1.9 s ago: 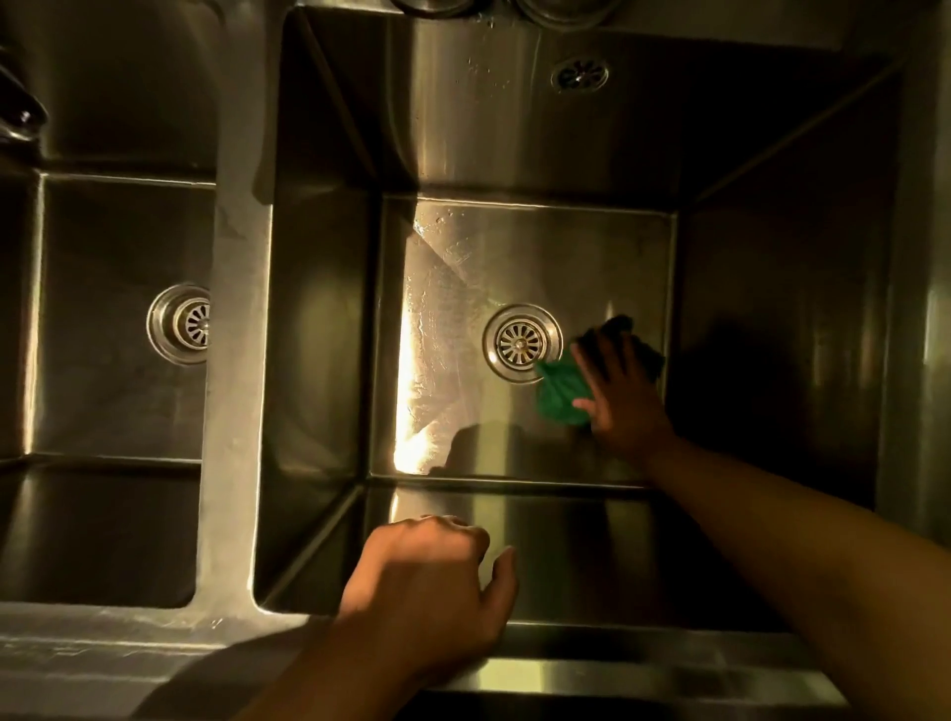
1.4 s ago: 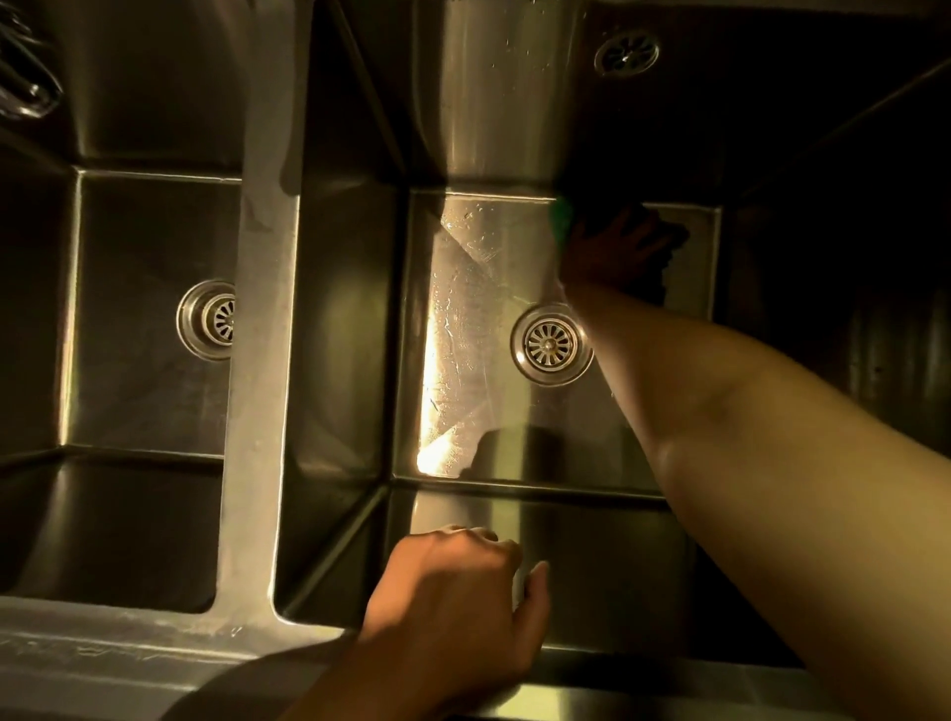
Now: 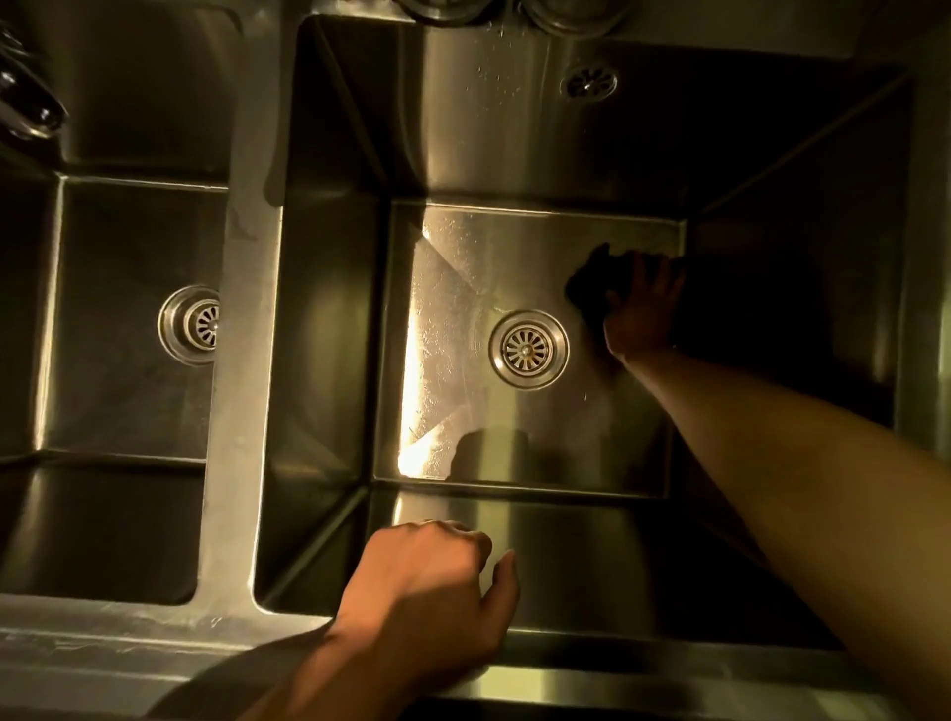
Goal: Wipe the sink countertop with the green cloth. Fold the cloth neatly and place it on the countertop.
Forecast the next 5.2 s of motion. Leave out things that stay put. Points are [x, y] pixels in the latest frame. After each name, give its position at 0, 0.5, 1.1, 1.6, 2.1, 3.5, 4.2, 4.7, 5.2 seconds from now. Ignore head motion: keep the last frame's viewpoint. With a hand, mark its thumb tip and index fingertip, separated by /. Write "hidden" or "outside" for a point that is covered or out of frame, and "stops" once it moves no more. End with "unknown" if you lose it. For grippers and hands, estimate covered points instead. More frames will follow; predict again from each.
green cloth: [617, 285] [475, 289] [507, 431] [650, 461] [561, 504] outside outside outside outside
left hand: [529, 552]/[477, 564] [518, 550]/[465, 573] [509, 553]/[470, 569] [503, 548]/[466, 570] [525, 640]/[451, 479] outside outside outside outside
right hand: [612, 293]/[640, 260] [439, 312]/[451, 268] [516, 468]/[466, 438] [647, 471]/[633, 446] [575, 514]/[566, 430] outside outside outside unknown

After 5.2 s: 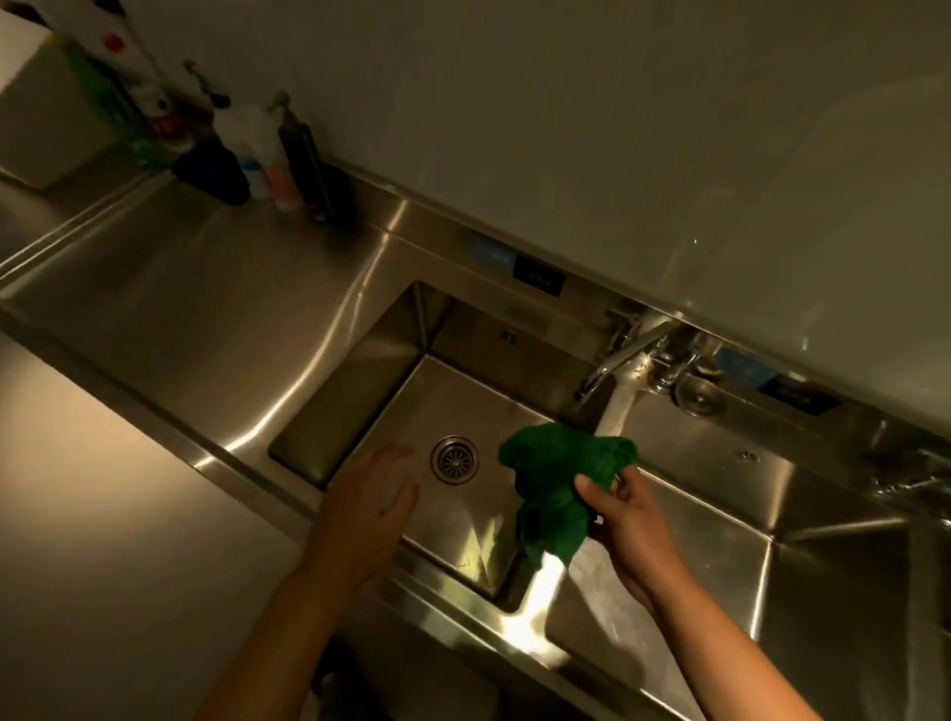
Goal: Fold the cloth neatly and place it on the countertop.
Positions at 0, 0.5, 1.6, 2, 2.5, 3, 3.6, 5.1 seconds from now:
green cloth: [560, 483] [399, 424] [240, 257] [223, 274] [213, 304] [234, 283] [267, 321] [204, 365]
left hand: [415, 480]/[419, 456] [190, 423]/[227, 398] [122, 271]/[148, 261] [208, 279]/[224, 267] [178, 267]/[175, 272] [131, 248]/[134, 253] [220, 334]/[241, 302] [243, 321]/[252, 311]
right hand: [572, 478]/[579, 450] [413, 420]/[433, 387] [247, 250]/[271, 234] [225, 265]/[247, 252] [246, 304]/[261, 303] [305, 324]/[323, 327] [231, 338]/[262, 320] [234, 373]/[259, 378]

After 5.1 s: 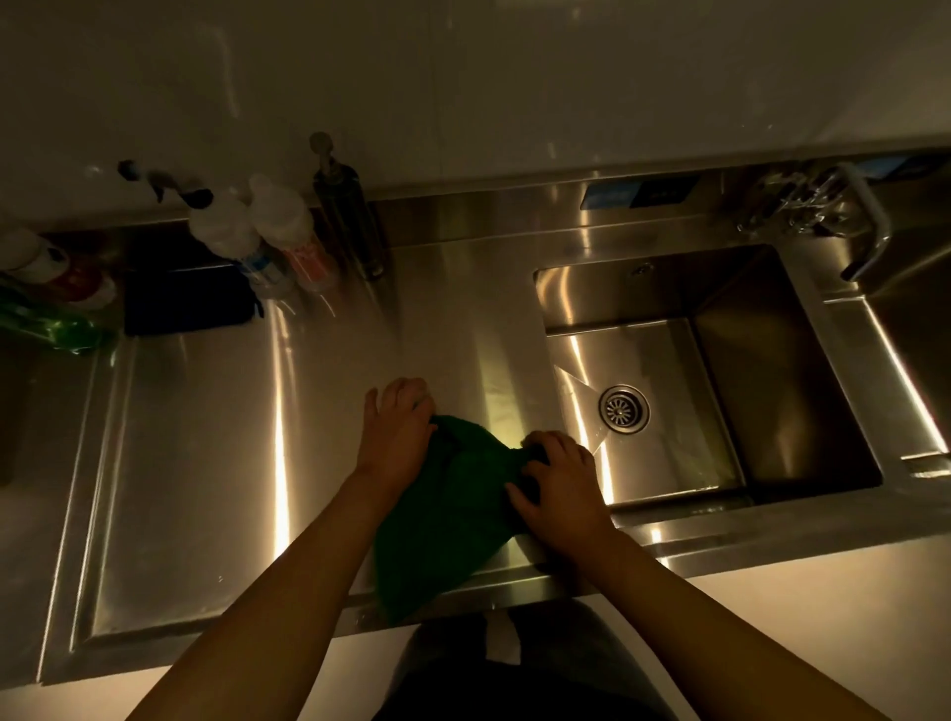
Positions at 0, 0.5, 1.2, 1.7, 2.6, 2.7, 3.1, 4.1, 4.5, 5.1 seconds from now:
green cloth: [450, 505] [445, 477] [447, 462] [438, 448] [452, 414] [453, 414] [450, 413] [441, 382] [444, 381] [443, 420]
left hand: [424, 434]/[423, 417] [380, 386]/[380, 387] [334, 402]/[348, 376] [471, 527]/[454, 473] [417, 497]/[413, 461] [403, 492]/[393, 461] [387, 464]/[391, 459] [367, 401]/[370, 392] [440, 501]/[427, 475] [373, 619]/[392, 592]
right hand: [512, 487]/[520, 472] [476, 430]/[481, 414] [487, 381]/[491, 384] [452, 389]/[459, 382] [500, 315]/[496, 299] [522, 351]/[515, 339] [536, 498]/[526, 468] [489, 369]/[486, 359] [507, 464]/[504, 442] [500, 505]/[496, 482]

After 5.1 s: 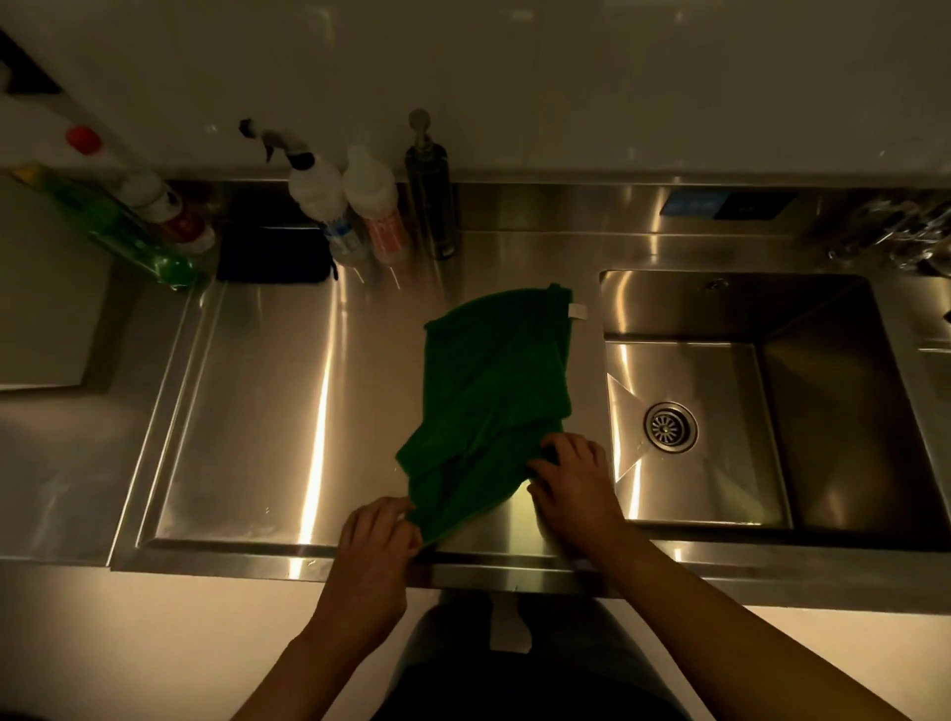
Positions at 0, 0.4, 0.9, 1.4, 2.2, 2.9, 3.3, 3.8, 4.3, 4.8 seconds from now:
green cloth: [490, 401] [492, 441] [509, 454] [512, 455] [516, 410] [518, 427] [518, 407] [520, 443] [517, 464] [518, 469]
left hand: [399, 575]/[420, 552] [398, 590]/[414, 582] [429, 437]/[438, 416] [472, 382]/[467, 342] [467, 291]/[461, 264] [453, 285]/[457, 281] [441, 253]/[446, 239] [416, 390]/[424, 380] [429, 586]/[446, 569] [455, 560]/[459, 556]
right hand: [533, 493]/[533, 471] [581, 563]/[577, 548] [576, 464]/[570, 445] [514, 363]/[515, 329] [548, 290]/[544, 257] [569, 287]/[567, 278] [585, 252]/[588, 240] [610, 392]/[605, 381] [620, 574]/[611, 562] [623, 562]/[615, 560]

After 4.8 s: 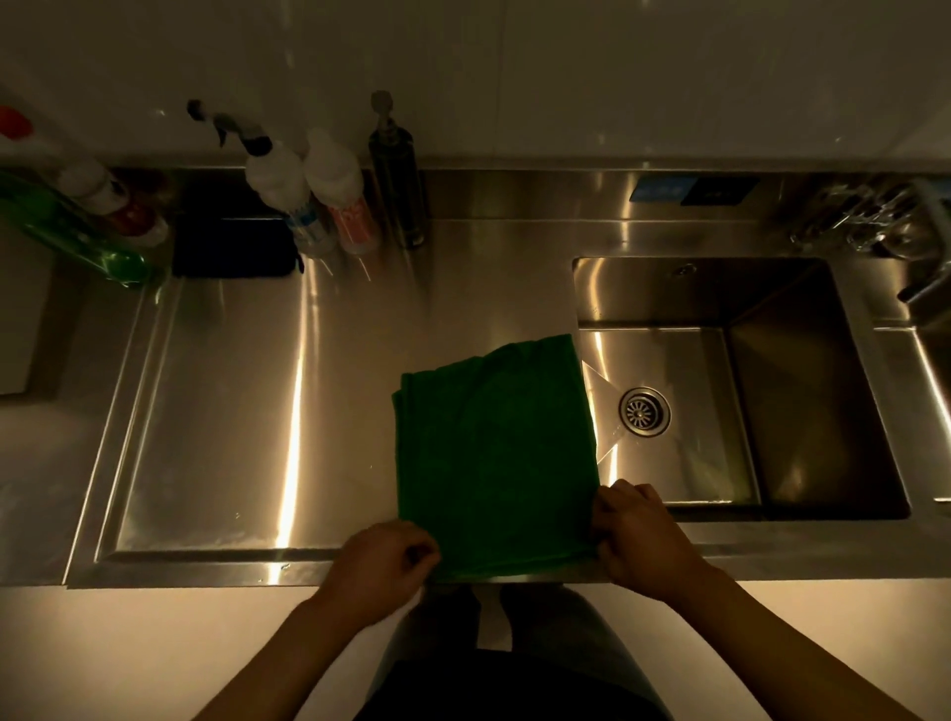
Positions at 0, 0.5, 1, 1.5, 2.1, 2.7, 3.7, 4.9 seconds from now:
left hand: [435, 556]/[439, 551] [391, 397]/[398, 361] [391, 367]/[405, 357] [378, 425]/[392, 426] [411, 404]/[405, 412] [395, 322]/[392, 321] [387, 343]/[394, 331] [406, 347]/[405, 338]
right hand: [602, 547]/[594, 546] [502, 387]/[492, 366] [545, 352]/[539, 347] [551, 431]/[543, 413] [573, 388]/[585, 389] [573, 323]/[575, 336] [571, 340]/[576, 341] [567, 344]/[569, 332]

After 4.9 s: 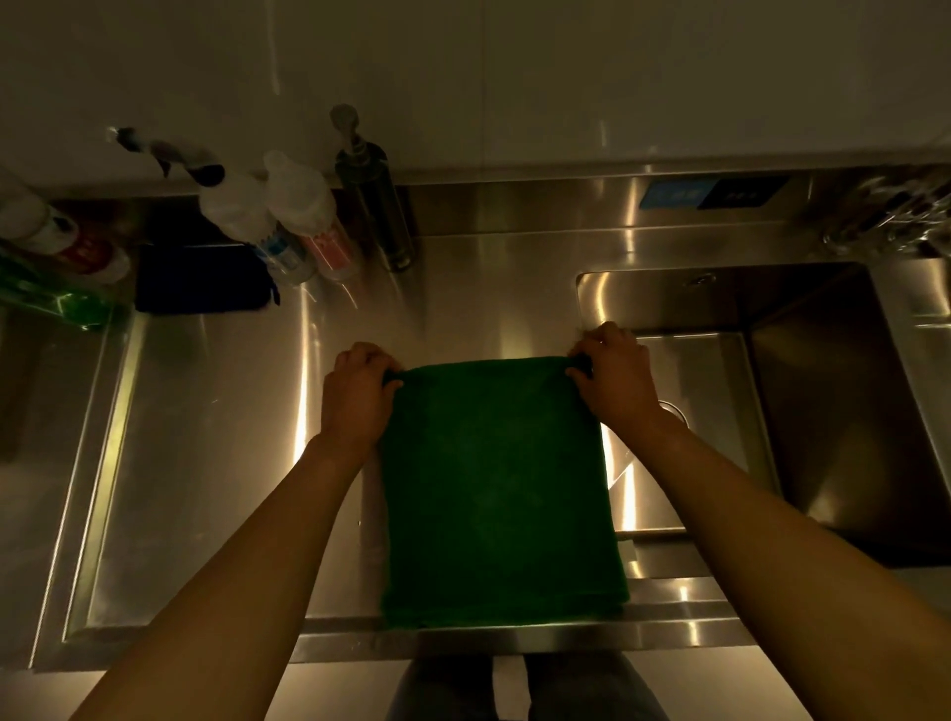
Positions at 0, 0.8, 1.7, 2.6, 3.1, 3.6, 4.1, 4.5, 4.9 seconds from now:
green cloth: [501, 491] [492, 431] [495, 495] [486, 489] [457, 459] [472, 440] [482, 478] [487, 486] [484, 475]
left hand: [394, 385]/[393, 374] [375, 335]/[379, 328] [390, 584]/[395, 575] [376, 459]/[379, 439] [363, 519]/[372, 484] [394, 506]/[422, 461] [459, 595]/[456, 531] [464, 635]/[463, 607] [503, 610]/[492, 562]
right hand: [573, 374]/[575, 359] [570, 322]/[570, 318] [610, 566]/[603, 545] [571, 531]/[562, 501] [537, 442]/[521, 413] [435, 604]/[412, 557] [543, 636]/[507, 600] [557, 603]/[549, 575] [535, 562]/[540, 550]

